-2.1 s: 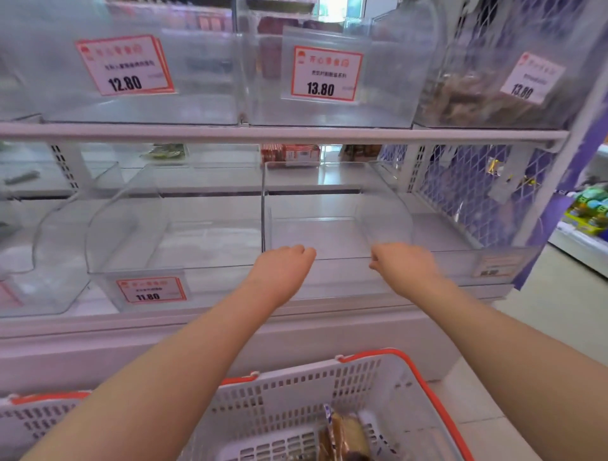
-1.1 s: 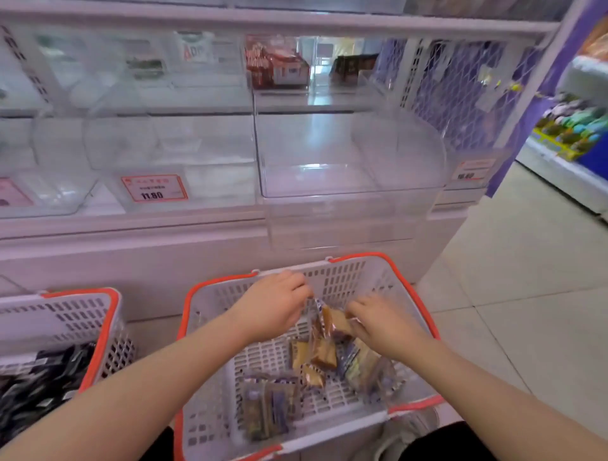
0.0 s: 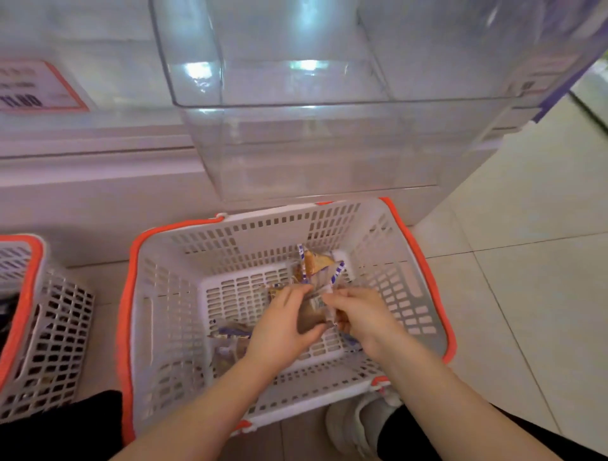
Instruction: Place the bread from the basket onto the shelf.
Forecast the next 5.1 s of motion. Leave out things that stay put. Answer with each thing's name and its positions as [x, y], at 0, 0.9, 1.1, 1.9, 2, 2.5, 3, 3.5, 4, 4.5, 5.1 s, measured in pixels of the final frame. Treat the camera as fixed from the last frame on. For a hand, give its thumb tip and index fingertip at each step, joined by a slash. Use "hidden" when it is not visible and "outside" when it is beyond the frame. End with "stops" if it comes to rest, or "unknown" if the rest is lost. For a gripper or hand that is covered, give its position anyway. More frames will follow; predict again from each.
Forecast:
wrapped toast slice: [318, 306] [281, 308] [273, 298] [285, 184] [274, 151] outside outside [281, 21] [273, 18] stops
wrapped toast slice: [237, 340] [237, 340] [237, 340] [237, 340] [237, 340] [237, 340] [237, 340] [237, 340] [237, 340] [237, 340] [258, 334]
left hand: [325, 322]/[311, 281] [269, 286]/[284, 253] [255, 277]/[276, 237] [149, 142]/[176, 158] [117, 103]/[131, 115] outside outside outside outside [226, 289]/[229, 290] [245, 353]/[244, 341]
right hand: [320, 297]/[327, 306] [354, 213]/[356, 224] [350, 187]/[337, 206] [449, 139]/[435, 126] [412, 152]/[400, 159] outside outside [305, 24]/[305, 21] outside [283, 289]/[284, 293] [281, 345]/[285, 333]

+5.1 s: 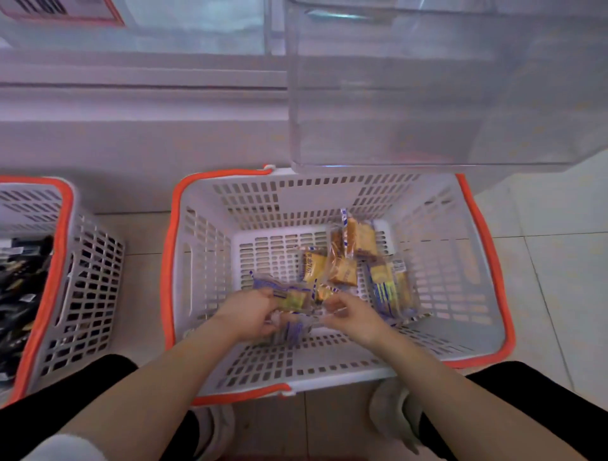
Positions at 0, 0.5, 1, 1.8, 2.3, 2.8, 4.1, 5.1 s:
wrapped toast slice: [290, 302] [319, 269] [336, 212] [436, 211] outside outside outside outside
left hand: [278, 321]/[275, 308] [278, 253]/[285, 272] [305, 265]/[306, 225] [528, 275]/[534, 225] unknown
right hand: [316, 318]/[319, 305] [342, 302]/[347, 276] [429, 250]/[409, 239] unknown

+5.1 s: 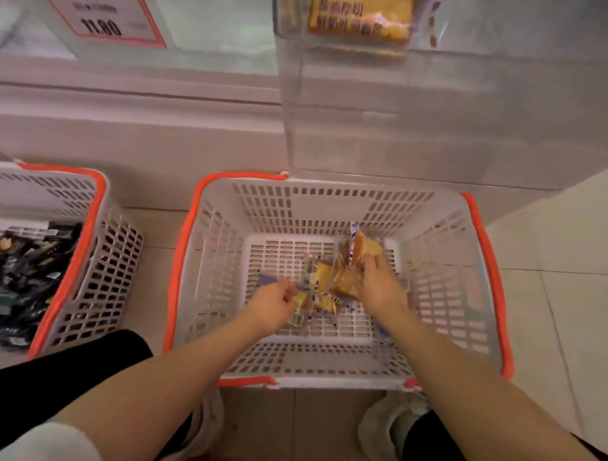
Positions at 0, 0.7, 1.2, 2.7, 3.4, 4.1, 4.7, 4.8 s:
wrapped toast slice: [365, 250] [350, 260] [347, 290] [370, 285] outside [405, 19] [387, 28] [387, 28]
left hand: [290, 297]/[294, 292] [324, 271]/[315, 247] [334, 289]/[338, 265] unknown
right hand: [358, 284]/[364, 256] [362, 240]/[362, 239] [374, 244]/[366, 240] [405, 359]/[451, 308] unknown

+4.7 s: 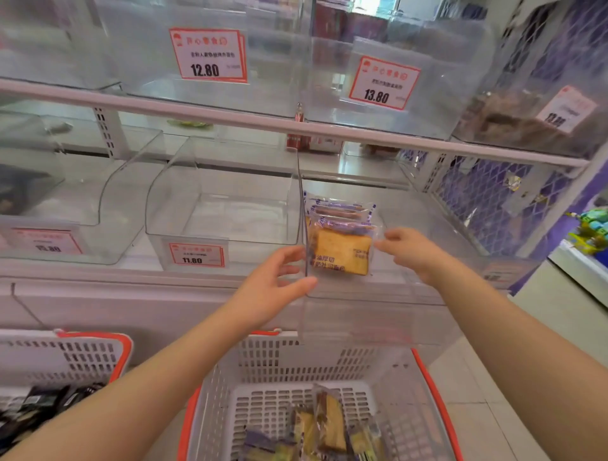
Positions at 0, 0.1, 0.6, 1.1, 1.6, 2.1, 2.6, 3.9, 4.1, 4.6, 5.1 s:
wrapped toast slice: [369, 441] [369, 441] [369, 441] [369, 441] [368, 459] [347, 445] [366, 436] [350, 401] [346, 351] [359, 305] [373, 279]
left hand: [312, 277]/[307, 248] [294, 271]/[300, 259] [299, 412]/[306, 414] outside outside outside/[338, 423] [347, 413]/[344, 396] [336, 378]/[312, 327] [339, 394]/[331, 349] [344, 324]/[350, 297] [327, 245]/[338, 256]
right hand: [373, 240]/[376, 237] [382, 246]/[375, 241] [362, 415]/[364, 426] outside/[390, 460] outside [350, 448]/outside [392, 384]/[387, 375] [383, 354]/[386, 365] [397, 334]/[395, 334] [423, 269]/[428, 280] [441, 256]/[437, 265]

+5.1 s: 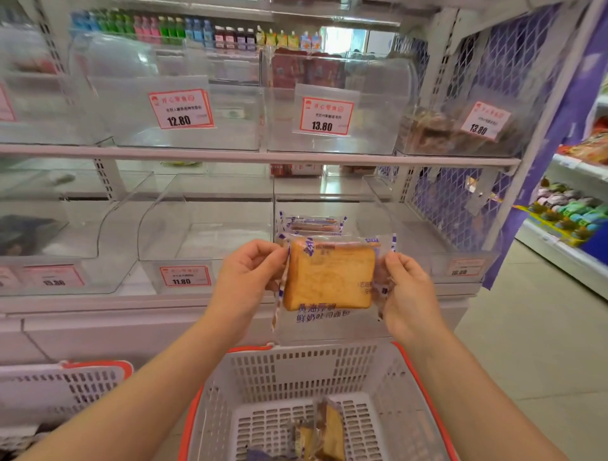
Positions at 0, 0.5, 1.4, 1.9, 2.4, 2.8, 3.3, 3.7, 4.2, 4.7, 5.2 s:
wrapped toast slice: [333, 278] [331, 262] [324, 238] [319, 268] [314, 273] stops
wrapped toast slice: [330, 431] [330, 431] [330, 431] [330, 431] [330, 431] [330, 431] [330, 431] [331, 411] [315, 434] [314, 423] [339, 348]
left hand: [284, 249]/[289, 256] [303, 226]/[300, 230] [279, 201]/[284, 211] [291, 253]/[281, 224] [264, 262]/[272, 260] [272, 378]/[279, 380] outside outside [300, 436]/[296, 420] [315, 399]/[322, 378] [286, 355]/[293, 356]
right hand: [386, 251]/[380, 258] [383, 235]/[376, 239] [345, 232]/[343, 225] [338, 261]/[344, 253] [340, 238]/[338, 235] [314, 377]/[319, 388] [324, 451]/[308, 431] [325, 442]/[314, 428] [326, 400]/[335, 411] [326, 386]/[333, 392] [395, 338]/[391, 347]

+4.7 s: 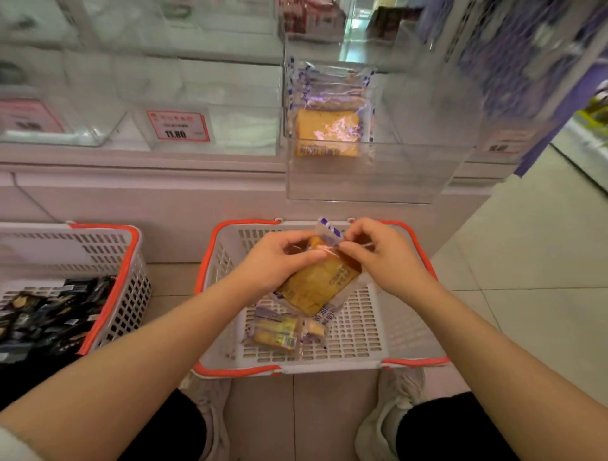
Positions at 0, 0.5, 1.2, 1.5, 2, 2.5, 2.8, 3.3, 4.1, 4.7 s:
wrapped toast slice: [320, 278] [356, 204] [365, 108] [369, 89] [343, 147] [329, 150] stops
wrapped toast slice: [275, 332] [275, 332] [275, 332] [275, 332] [275, 332] [275, 332] [275, 332] [279, 324] [319, 311] [309, 269]
left hand: [325, 253]/[333, 232] [296, 202]/[304, 204] [289, 62]/[291, 65] [310, 100]/[287, 76] [317, 157]/[299, 91] [300, 160]/[286, 139] [270, 248]/[274, 245] [273, 325]/[290, 311] [314, 301]/[316, 303] [284, 255]/[289, 262]
right hand: [336, 244]/[344, 246] [424, 192]/[419, 197] [383, 119]/[389, 84] [383, 92]/[391, 68] [366, 140]/[364, 140] [364, 107]/[359, 110] [331, 239]/[328, 245] [334, 318]/[336, 327] [312, 324]/[319, 306] [337, 276]/[325, 274]

